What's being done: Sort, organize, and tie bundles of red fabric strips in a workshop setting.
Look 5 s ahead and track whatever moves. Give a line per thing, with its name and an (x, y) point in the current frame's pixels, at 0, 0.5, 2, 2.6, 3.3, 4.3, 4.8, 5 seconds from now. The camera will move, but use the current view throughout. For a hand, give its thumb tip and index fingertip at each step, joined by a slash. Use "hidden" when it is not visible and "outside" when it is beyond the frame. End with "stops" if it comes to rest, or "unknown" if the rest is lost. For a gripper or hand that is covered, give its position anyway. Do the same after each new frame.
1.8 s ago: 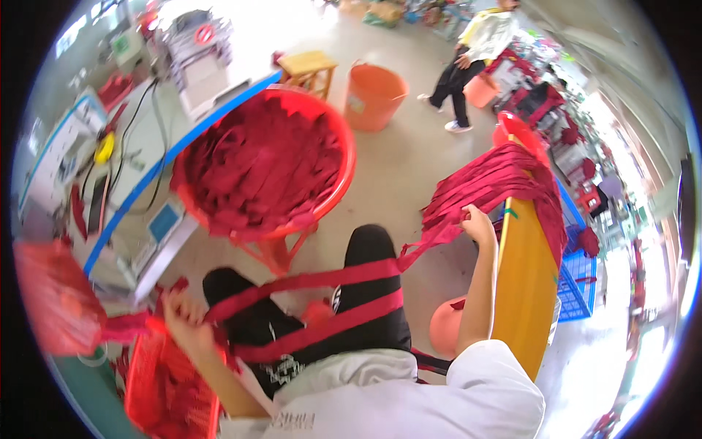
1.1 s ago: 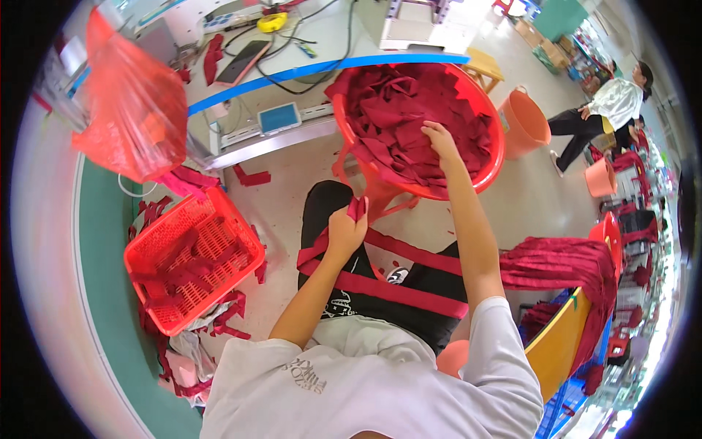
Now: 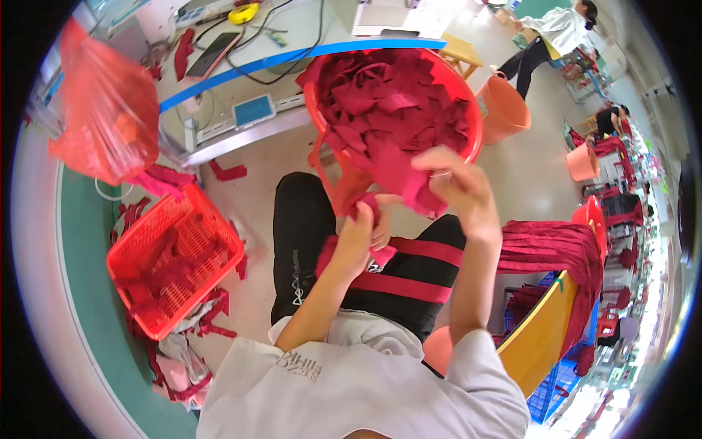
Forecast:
bunch of red fabric strips: (389, 274) (384, 287) (383, 281) (387, 282) (383, 277) (356, 234) (398, 249) (413, 270)
red fabric strip: (408, 181) (402, 242) (402, 218) (396, 207) (418, 238) hidden hidden hidden
left hand: (362, 196)/(390, 210) (375, 192)/(387, 199) (417, 207)/(418, 200) (418, 203)/(425, 206) (248, 166)/(248, 189) (286, 172)/(290, 201) (236, 67)/(218, 61) (225, 58)/(202, 47)
right hand: (436, 184)/(417, 166) (428, 266)/(420, 247) (421, 231)/(415, 241) (425, 223)/(418, 236) (503, 258)/(504, 252) (375, 254)/(367, 231) (428, 261)/(422, 252) (430, 266)/(425, 257)

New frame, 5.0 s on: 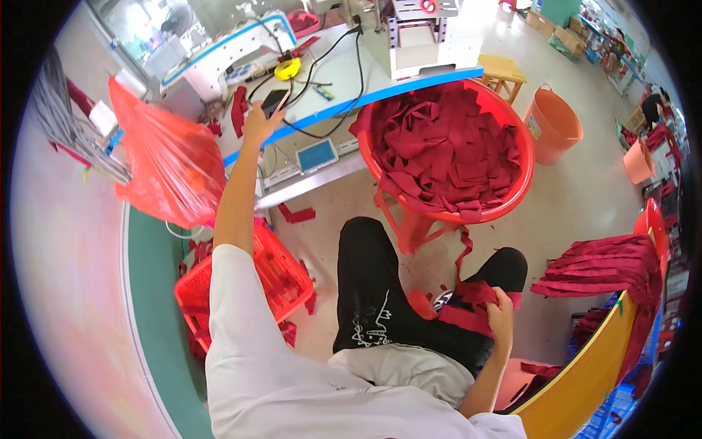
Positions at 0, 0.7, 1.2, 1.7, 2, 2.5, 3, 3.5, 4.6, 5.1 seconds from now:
bunch of red fabric strips: (472, 305) (476, 296) (474, 296) (472, 294) (472, 294) (463, 299) (444, 288) (423, 299) (436, 288) (480, 291)
left hand: (278, 112)/(255, 102) (274, 118)/(257, 101) (274, 122)/(269, 105) (273, 121)/(265, 108) (364, 208)/(359, 211) (391, 242)/(383, 251) (429, 285)/(445, 287) (397, 248)/(394, 260) (320, 213)/(325, 234) (365, 211)/(356, 214)
right hand: (488, 300)/(484, 291) (499, 294)/(498, 286) (498, 293)/(497, 286) (497, 290)/(496, 284) (493, 293)/(491, 285) (474, 292)/(473, 289) (440, 288)/(434, 290) (437, 306)/(437, 305) (574, 303)/(576, 297) (645, 281)/(647, 278)

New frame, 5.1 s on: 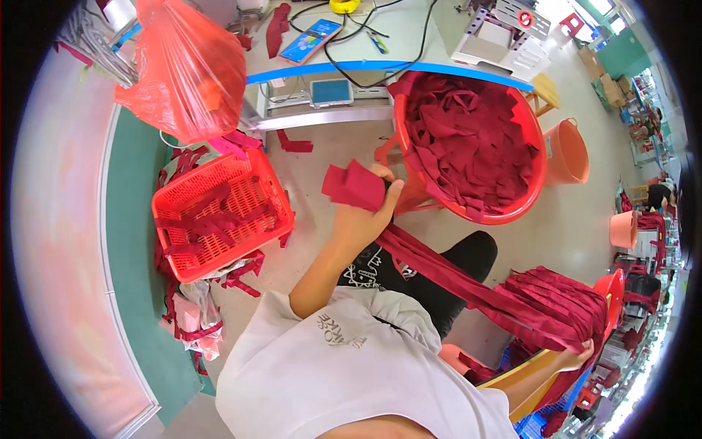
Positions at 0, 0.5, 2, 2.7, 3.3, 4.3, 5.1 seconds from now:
bunch of red fabric strips: (461, 285) (457, 282) (416, 265) (428, 269) (461, 254) (466, 266) (445, 261)
red fabric strip: hidden hidden hidden (505, 149) (481, 226) (466, 239) (476, 232)
left hand: (400, 184)/(390, 182) (378, 172)/(386, 186) (383, 199)/(378, 216) (392, 198)/(397, 216) (432, 143)/(455, 154) (456, 274)/(446, 281) (453, 234)/(459, 232)
right hand: (587, 342)/(589, 341) (560, 337)/(561, 336) (465, 203)/(468, 194) (532, 136)/(528, 103) (515, 293)/(515, 288) (475, 224)/(462, 215) (448, 255)/(437, 268)

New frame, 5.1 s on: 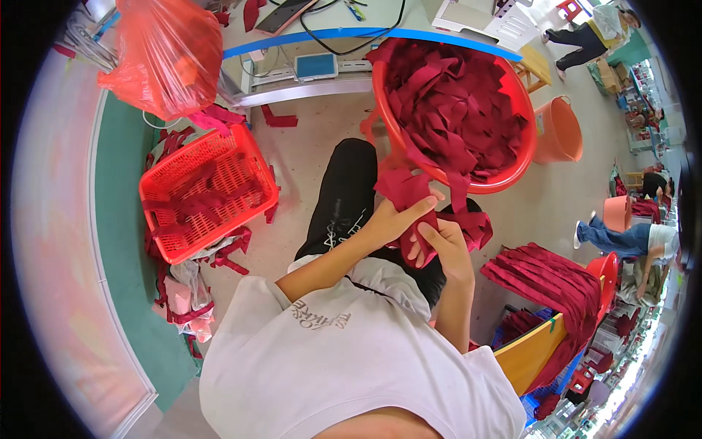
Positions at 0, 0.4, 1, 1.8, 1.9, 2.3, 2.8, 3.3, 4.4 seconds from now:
bunch of red fabric strips: (422, 228) (423, 231) (407, 230) (374, 223) (380, 225) (401, 235) (404, 237) (435, 253) (399, 229)
red fabric strip: (455, 198) (459, 195) (434, 236) (440, 277) (437, 273) hidden hidden hidden hidden
red fabric strip: hidden hidden hidden hidden hidden (466, 164) (542, 97) (483, 249) (476, 263)
left hand: (429, 199)/(436, 198) (430, 211)/(437, 222) (378, 155)/(390, 179) (217, 137)/(221, 154) (236, 131)/(240, 149) (302, 143)/(304, 164) (342, 157)/(342, 175) (418, 162)/(456, 194) (322, 140)/(329, 152)
right hand: (425, 223)/(414, 236) (420, 232)/(413, 246) (436, 254)/(435, 239) (530, 298)/(535, 291) (517, 258)/(519, 251) (484, 152)/(486, 152) (595, 78)/(588, 47) (535, 320)/(525, 325) (538, 281)/(538, 279)

